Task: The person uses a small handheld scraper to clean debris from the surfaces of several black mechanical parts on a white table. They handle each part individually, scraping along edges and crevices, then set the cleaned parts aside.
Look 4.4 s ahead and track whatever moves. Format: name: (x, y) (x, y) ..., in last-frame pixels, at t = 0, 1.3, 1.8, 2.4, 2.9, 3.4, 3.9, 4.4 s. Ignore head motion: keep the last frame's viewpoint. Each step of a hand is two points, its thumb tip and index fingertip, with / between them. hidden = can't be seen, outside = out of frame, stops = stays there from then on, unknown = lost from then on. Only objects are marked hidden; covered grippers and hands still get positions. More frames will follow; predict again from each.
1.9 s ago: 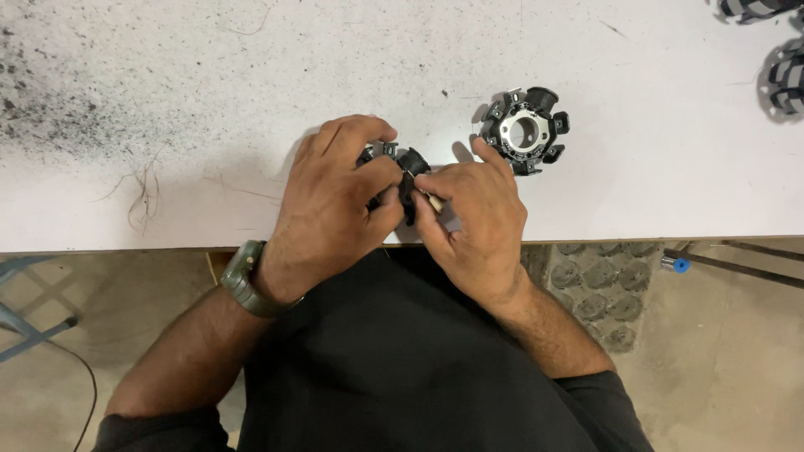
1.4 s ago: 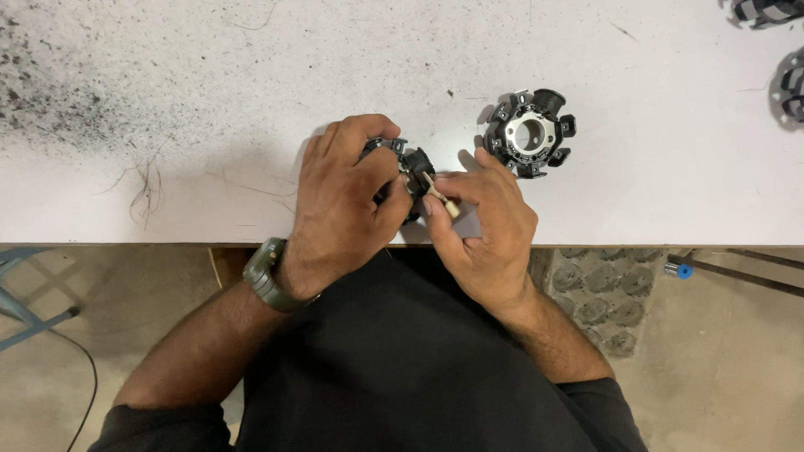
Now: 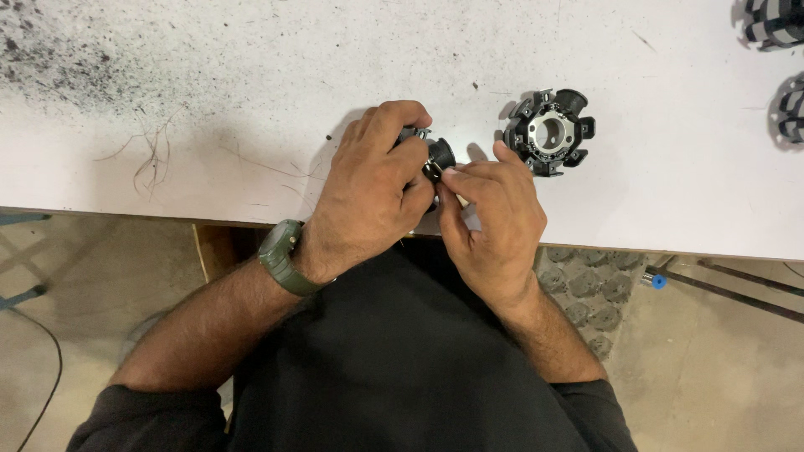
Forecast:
small scraper blade with cream handle: (452, 190) (454, 176) (459, 174) (449, 189) (446, 193) (443, 194) (489, 201) (660, 189)
black stator with silver hub: (423, 163) (415, 171) (414, 169) (426, 175) (425, 175) (422, 179) (442, 184) (590, 111)
left hand: (419, 173)/(415, 169) (410, 166)/(400, 137) (394, 149)/(400, 138) (403, 170)/(404, 155) (403, 171)/(399, 163) (401, 189)/(397, 172) (448, 226)/(447, 138) (574, 179)/(634, 90)
right hand: (443, 184)/(448, 178) (446, 177)/(453, 169) (444, 172)/(452, 164) (433, 185)/(443, 176) (434, 189)/(444, 181) (429, 189)/(438, 180) (484, 203)/(510, 197) (659, 205)/(678, 198)

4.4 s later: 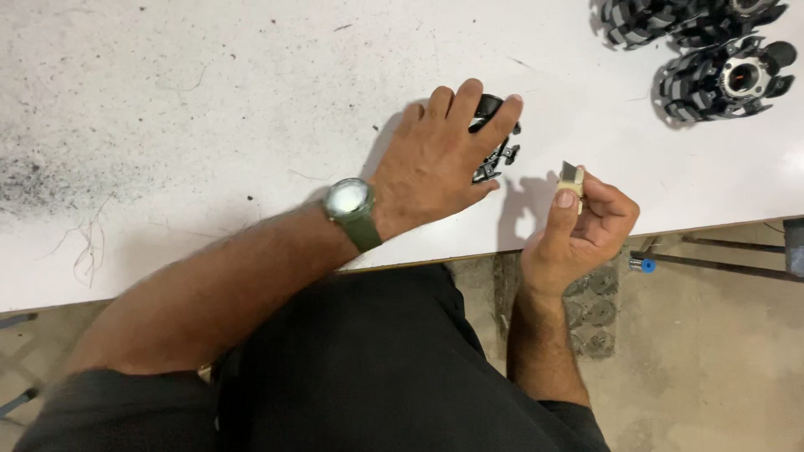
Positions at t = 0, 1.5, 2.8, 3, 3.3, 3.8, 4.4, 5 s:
small scraper blade with cream handle: (570, 183) (197, 298) (399, 182) (386, 188) (391, 200) (378, 253) (375, 250) (367, 247)
black stator with silver hub: (487, 128) (624, 59) stops
bunch of small black coils: hidden outside (299, 111) stops
left hand: (496, 188)/(518, 103) outside (355, 229)/(360, 188) (344, 231)/(360, 189) (340, 231)/(347, 216) (345, 241)/(341, 233) (355, 243)/(350, 238) (347, 239)/(340, 236)
right hand: (571, 197)/(590, 188) (202, 303)/(176, 293) (385, 239)/(389, 201) (366, 235)/(378, 202) (363, 238)/(382, 218) (377, 256)/(382, 247) (373, 255)/(376, 248) (373, 254)/(373, 260)

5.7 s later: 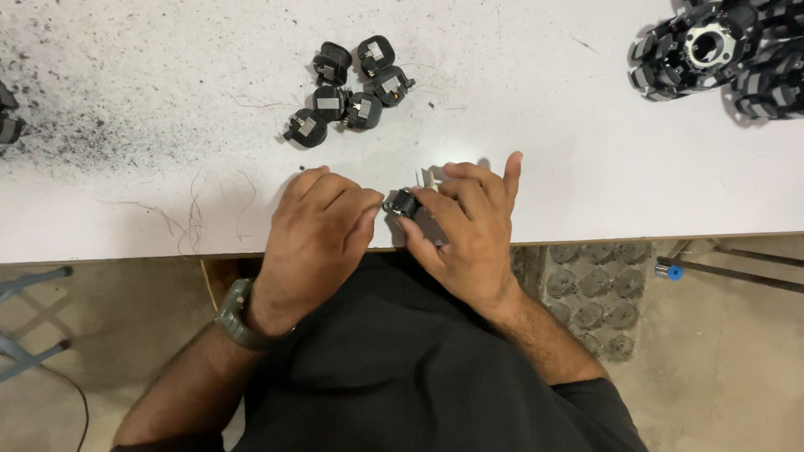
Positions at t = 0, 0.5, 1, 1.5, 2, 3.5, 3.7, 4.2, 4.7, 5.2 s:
small scraper blade with cream handle: (430, 180) (426, 187) (426, 184) (420, 244) (468, 182) (415, 191) (413, 188) (413, 187) (431, 190) (401, 232)
small black coil: (402, 202) (400, 207) (399, 210) (407, 212) (460, 155) (493, 122) stops
small black coil: (306, 128) (306, 128) (306, 128) (306, 128) (306, 128) (380, 212) stops
left hand: (376, 210)/(380, 193) (374, 226)/(377, 219) (378, 222)/(372, 215) (391, 225)/(378, 222) (338, 143)/(302, 115) (341, 259)/(331, 242) (368, 250)/(363, 229) (376, 227)/(371, 221) (378, 231)/(368, 220) (370, 229)/(367, 223)
right hand: (404, 220)/(416, 192) (399, 224)/(413, 199) (402, 230)/(414, 202) (409, 241)/(417, 238) (460, 182)/(463, 173) (383, 232)/(399, 206) (382, 230)/(403, 202) (387, 232)/(400, 201) (409, 230)/(416, 207) (400, 235)/(401, 228)

